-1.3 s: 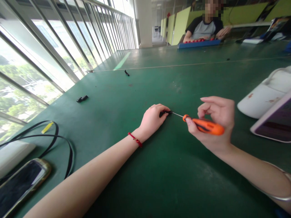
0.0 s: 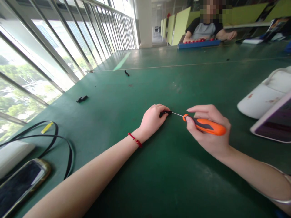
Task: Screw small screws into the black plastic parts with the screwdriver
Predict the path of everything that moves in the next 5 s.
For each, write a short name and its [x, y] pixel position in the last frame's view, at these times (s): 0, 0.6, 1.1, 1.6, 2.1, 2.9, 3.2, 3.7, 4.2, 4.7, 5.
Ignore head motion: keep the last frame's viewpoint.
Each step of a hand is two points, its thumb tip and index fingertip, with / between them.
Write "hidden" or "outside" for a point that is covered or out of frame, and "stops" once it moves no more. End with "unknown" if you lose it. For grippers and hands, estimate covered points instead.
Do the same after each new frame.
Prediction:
orange and black screwdriver: [202, 125] [205, 114] [207, 119] [207, 119] [208, 121] [205, 117] [204, 125] [202, 117] [203, 126] [203, 122] [203, 127]
right hand: [186, 120]/[188, 115] [193, 113]/[194, 114] [192, 117]/[195, 118] [191, 117]/[195, 118] [192, 117]/[196, 119] [191, 119]/[200, 109] [187, 120]/[193, 115] [187, 121]/[202, 105] [185, 121]/[191, 111] [188, 121]/[193, 112] [185, 120]/[189, 112]

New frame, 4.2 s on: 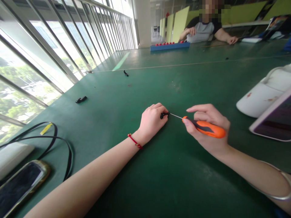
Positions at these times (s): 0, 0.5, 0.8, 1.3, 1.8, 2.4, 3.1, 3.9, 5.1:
orange and black screwdriver: [201, 126] [201, 121] [202, 127] [200, 115] [201, 127] [200, 118] stops
right hand: [184, 121]/[189, 110] [187, 120]/[192, 112] [184, 120]/[188, 112] [185, 120]/[196, 104] [183, 121]/[194, 105] [187, 121]/[195, 107] [187, 120]/[195, 108] [187, 119]/[196, 108] [186, 121]/[196, 106]

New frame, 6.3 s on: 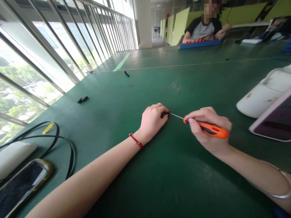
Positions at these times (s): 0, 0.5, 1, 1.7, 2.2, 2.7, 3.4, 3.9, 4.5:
orange and black screwdriver: [203, 127] [183, 121] [183, 120] [187, 116] [188, 115] [189, 114] [188, 116] stops
small black plastic part: [165, 114] [164, 113] [163, 113] [170, 116] [168, 115] [159, 114] [84, 108] stops
left hand: [165, 115]/[168, 115] [167, 115]/[168, 112] [167, 112]/[167, 112] [178, 118]/[175, 116] [172, 116]/[172, 116] [161, 114]/[161, 115] [91, 110]/[86, 109] [85, 109]/[80, 109] [87, 111]/[82, 108]
right hand: [188, 120]/[188, 122] [179, 124]/[174, 119] [179, 124]/[174, 118] [178, 120]/[177, 117] [179, 118]/[178, 115] [182, 117]/[179, 115] [182, 119]/[179, 116] stops

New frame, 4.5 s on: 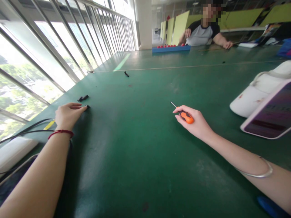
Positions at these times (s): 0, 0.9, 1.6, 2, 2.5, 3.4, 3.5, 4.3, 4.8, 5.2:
orange and black screwdriver: [183, 115] [195, 124] [194, 122] [196, 119] [194, 116] [195, 115] [194, 121] [194, 122] [193, 111] [193, 110]
small black plastic part: [86, 107] [159, 108] [160, 110] stops
left hand: [88, 109]/[82, 107] [163, 110]/[165, 108] [163, 112]/[166, 111] [164, 112]/[167, 111] [163, 113]/[167, 112] [163, 114]/[164, 112] stops
right hand: [177, 118]/[175, 115] [183, 121]/[184, 119] [181, 117]/[184, 120] [182, 115]/[186, 113] [184, 116]/[189, 107] [181, 119]/[190, 104] [180, 118]/[182, 112] [183, 118]/[183, 114] [183, 119]/[197, 100] [182, 119]/[193, 102]

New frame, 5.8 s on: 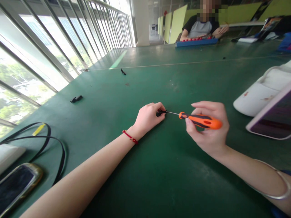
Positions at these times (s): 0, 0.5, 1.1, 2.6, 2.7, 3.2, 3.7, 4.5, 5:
orange and black screwdriver: [198, 119] [198, 118] [199, 115] [199, 111] [201, 112] [200, 122] [200, 120] [198, 114] [200, 124]
right hand: [186, 120]/[192, 109] [185, 122]/[195, 105] [187, 118]/[194, 107] [186, 118]/[199, 103] [185, 119]/[199, 102] [183, 118]/[189, 110] [187, 117]/[191, 108] [186, 119]/[197, 105] [183, 120]/[190, 107]

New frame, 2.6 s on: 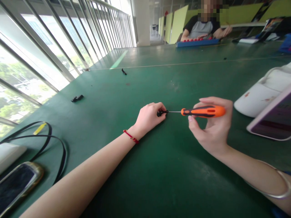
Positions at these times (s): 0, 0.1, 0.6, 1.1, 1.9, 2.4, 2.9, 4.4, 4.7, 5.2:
orange and black screwdriver: [200, 111] [202, 112] [201, 122] [201, 121] [199, 114] [201, 124] [199, 124] [199, 125] [201, 124] [197, 118]
left hand: [164, 114]/[165, 113] [164, 114]/[165, 113] [164, 114]/[165, 113] [164, 114]/[165, 113] [164, 114]/[165, 113] [164, 114]/[164, 113] [164, 114]/[165, 113] [164, 114]/[164, 113] [163, 113]/[164, 112] [165, 113]/[167, 105]
right hand: [187, 118]/[200, 104] [185, 119]/[200, 102] [184, 118]/[190, 110] [188, 118]/[192, 108] [187, 119]/[198, 105] [183, 120]/[191, 107] [184, 119]/[188, 110] [185, 119]/[187, 114] [187, 118]/[186, 116] [186, 115]/[187, 113]

